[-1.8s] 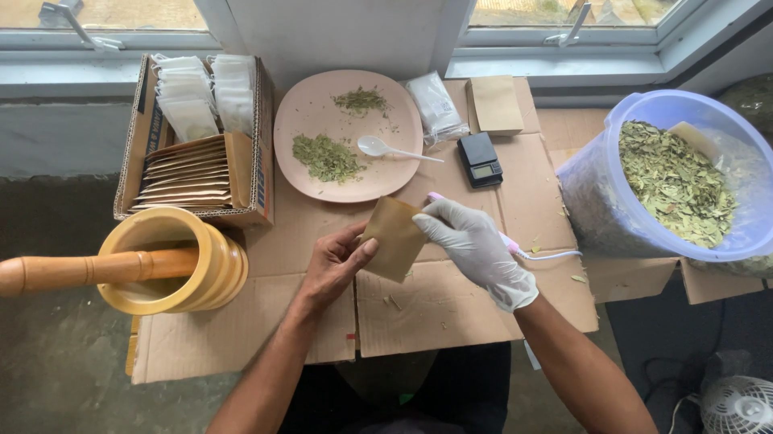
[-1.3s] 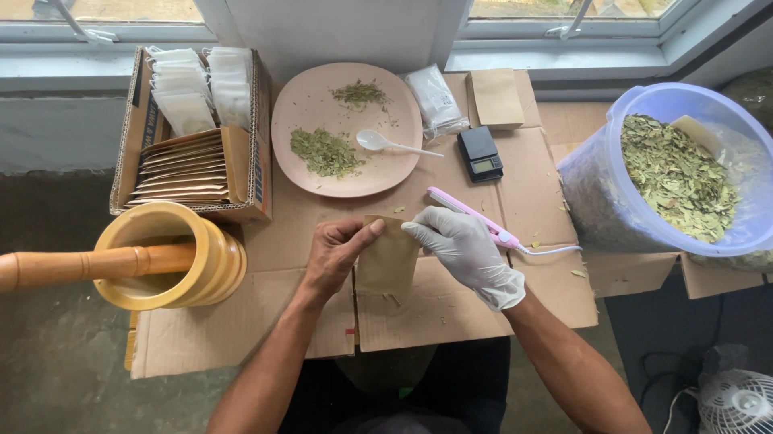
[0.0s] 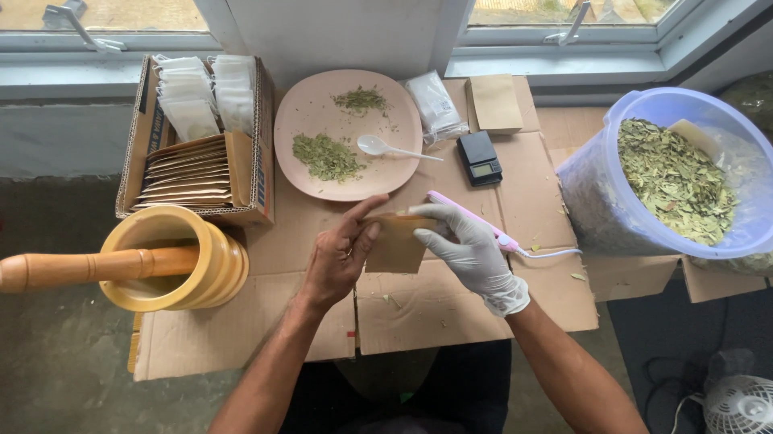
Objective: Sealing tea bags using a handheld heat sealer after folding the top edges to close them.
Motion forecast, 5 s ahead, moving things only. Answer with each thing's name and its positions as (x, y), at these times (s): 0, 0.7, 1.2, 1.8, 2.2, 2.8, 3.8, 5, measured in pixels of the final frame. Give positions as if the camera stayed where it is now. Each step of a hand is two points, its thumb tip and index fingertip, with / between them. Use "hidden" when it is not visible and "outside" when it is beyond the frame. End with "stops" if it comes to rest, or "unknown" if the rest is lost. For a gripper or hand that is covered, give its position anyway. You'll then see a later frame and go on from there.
brown kraft paper pouch: (396, 245) (403, 257) (399, 270) (411, 257) (407, 255) (396, 266) (392, 257) (390, 244)
left hand: (373, 230)/(381, 197) (387, 236)/(394, 217) (385, 234)/(386, 230) (395, 236)/(397, 225) (402, 235)/(404, 198) (394, 215)/(391, 224) (393, 205)/(387, 217) (385, 232)/(389, 231)
right hand: (413, 231)/(413, 201) (420, 228)/(412, 216) (424, 243)/(417, 230) (427, 228)/(424, 214) (414, 231)/(415, 211) (411, 224)/(414, 234) (402, 235)/(406, 224) (471, 229)/(476, 189)

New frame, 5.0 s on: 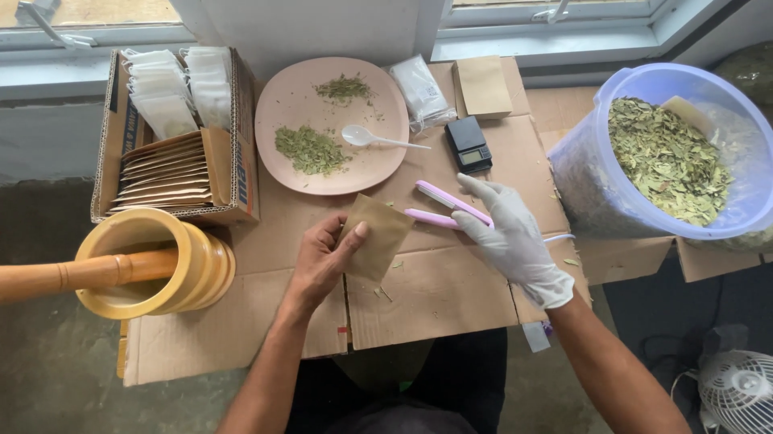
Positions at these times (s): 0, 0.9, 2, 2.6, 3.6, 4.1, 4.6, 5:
brown kraft paper pouch: (376, 237) (384, 246) (393, 241) (386, 260) (383, 258) (386, 260) (396, 254) (397, 248)
left hand: (369, 226)/(375, 224) (371, 234)/(386, 225) (385, 254)/(389, 231) (382, 220)/(382, 229) (388, 219)/(386, 223) (391, 219)/(387, 221) (389, 214)/(395, 216) (406, 244)/(404, 235)
right hand: (458, 218)/(462, 178) (408, 244)/(394, 216) (399, 231)/(405, 202) (401, 220)/(402, 225) (402, 219)/(405, 227) (400, 221)/(403, 228) (410, 217)/(413, 221) (416, 215)/(415, 212)

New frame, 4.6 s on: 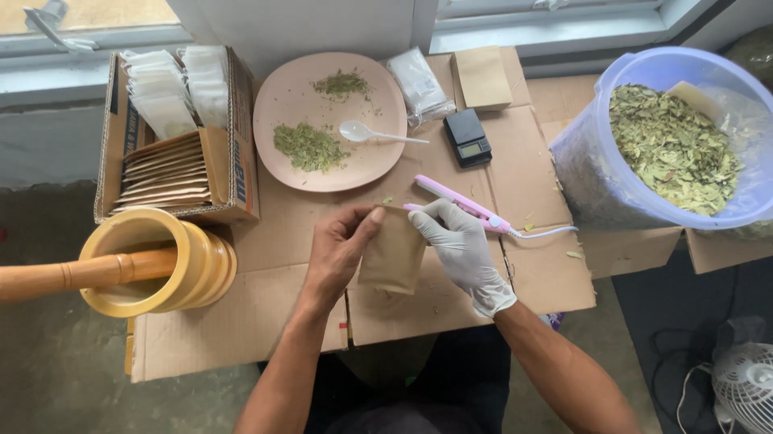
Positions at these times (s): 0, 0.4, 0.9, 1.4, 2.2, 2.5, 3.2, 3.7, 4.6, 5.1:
brown kraft paper pouch: (393, 250) (394, 243) (370, 238) (375, 234) (389, 246) stops
pink handheld heat sealer: (461, 207) (461, 207) (458, 210) (463, 217) (428, 227) stops
left hand: (384, 209)/(391, 211) (402, 238)/(400, 230) (377, 243)/(372, 229) (382, 245)/(378, 226) (400, 257)/(396, 243) (398, 258)/(395, 244) (399, 256)/(398, 247) stops
right hand: (407, 212)/(409, 215) (413, 210)/(412, 207) (446, 236)/(466, 184) (453, 239)/(459, 201) (420, 245)/(424, 220) (422, 243)/(424, 222) (422, 243)/(425, 226) (421, 241)/(422, 226) stops

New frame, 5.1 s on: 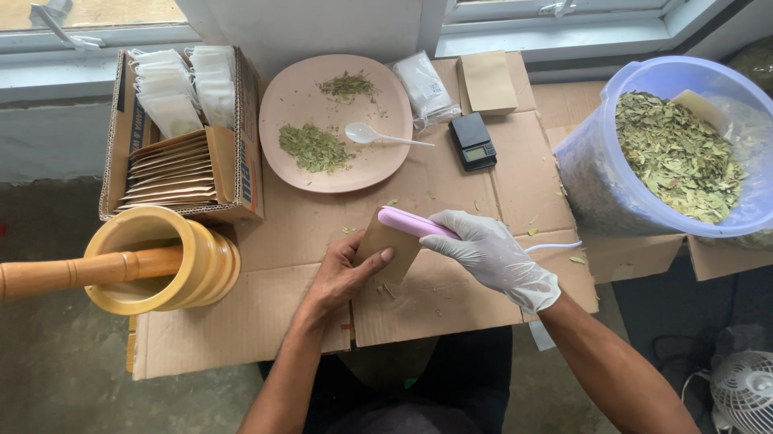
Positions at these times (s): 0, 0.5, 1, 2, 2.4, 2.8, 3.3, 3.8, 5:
brown kraft paper pouch: (389, 245) (387, 244) (387, 244) (384, 246) (384, 248) (384, 248) (384, 248) (324, 215) hidden
pink handheld heat sealer: (429, 229) (427, 227) (426, 226) (425, 226) (424, 226) (424, 225) (428, 225) (478, 197) (462, 214)
left hand: (403, 252)/(400, 248) (401, 249)/(400, 245) (403, 249)/(401, 246) (402, 246)/(394, 258) (400, 247)/(393, 259) (399, 247)/(391, 259) (399, 248)/(394, 258) (331, 225)/(325, 239) (220, 148)/(192, 112)
right hand: (422, 242)/(422, 228) (419, 238)/(421, 226) (419, 237)/(420, 226) (418, 235)/(419, 226) (420, 236)/(420, 225) (419, 236)/(419, 226) (416, 238)/(419, 214) (471, 221)/(484, 184) (455, 238)/(468, 201)

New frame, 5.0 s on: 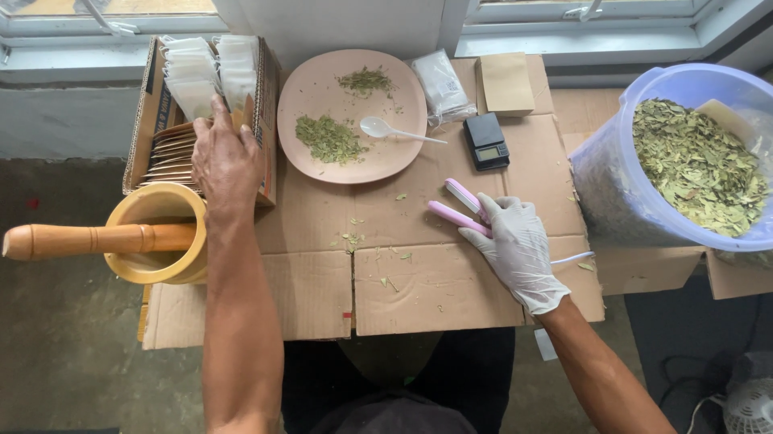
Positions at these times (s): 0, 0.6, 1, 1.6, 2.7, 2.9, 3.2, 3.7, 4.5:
white filled tea bag: hidden hidden hidden hidden (203, 102) (203, 102) (203, 104) (203, 105) (213, 56)
left hand: (239, 133)/(215, 98) (234, 153)/(228, 113) (236, 152)/(229, 122) (191, 87)/(189, 85) (197, 104)/(189, 87) (203, 103)/(194, 95) (193, 103)/(191, 98) (195, 100)/(187, 96) (199, 40)/(199, 35)
right hand: (462, 236)/(478, 201) (460, 236)/(476, 199) (461, 234)/(478, 198) (464, 229)/(477, 199) (424, 242)/(419, 221) (425, 243)/(419, 223) (426, 242)/(418, 222) (427, 242)/(419, 222) (461, 247)/(454, 229)

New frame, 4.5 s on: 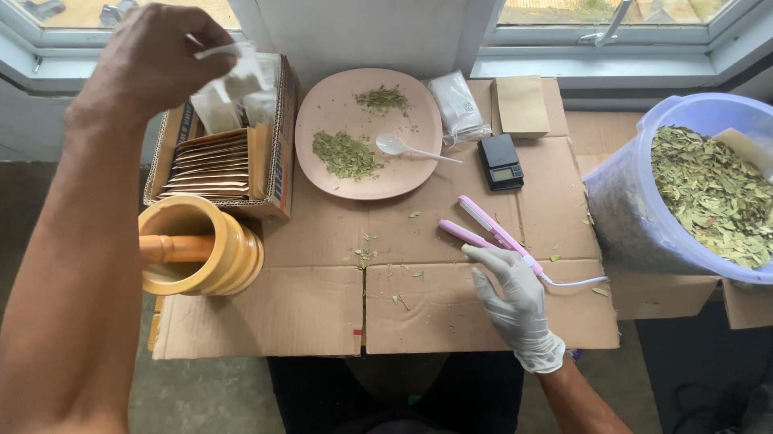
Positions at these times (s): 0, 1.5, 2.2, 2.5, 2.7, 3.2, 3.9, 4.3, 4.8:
pink handheld heat sealer: (490, 239) (490, 239) (490, 239) (490, 239) (487, 234) (471, 232) (435, 241) stops
white filled tea bag: (242, 75) (414, 232) (401, 232) (381, 226) (388, 228) (392, 226) (402, 239) stops
left hand: (230, 59)/(229, 54) (408, 234)/(407, 226) (395, 237)/(396, 232) (376, 232)/(376, 224) (378, 236)/(381, 226) (382, 234)/(386, 226) (400, 245)/(404, 237) stops
right hand: (477, 268)/(471, 249) (408, 245)/(417, 242) (427, 227)/(441, 194) (477, 256)/(512, 211) (477, 259)/(503, 228) (470, 257)/(489, 221) (443, 263)/(447, 242) (443, 262)/(447, 246) (441, 262)/(446, 249)

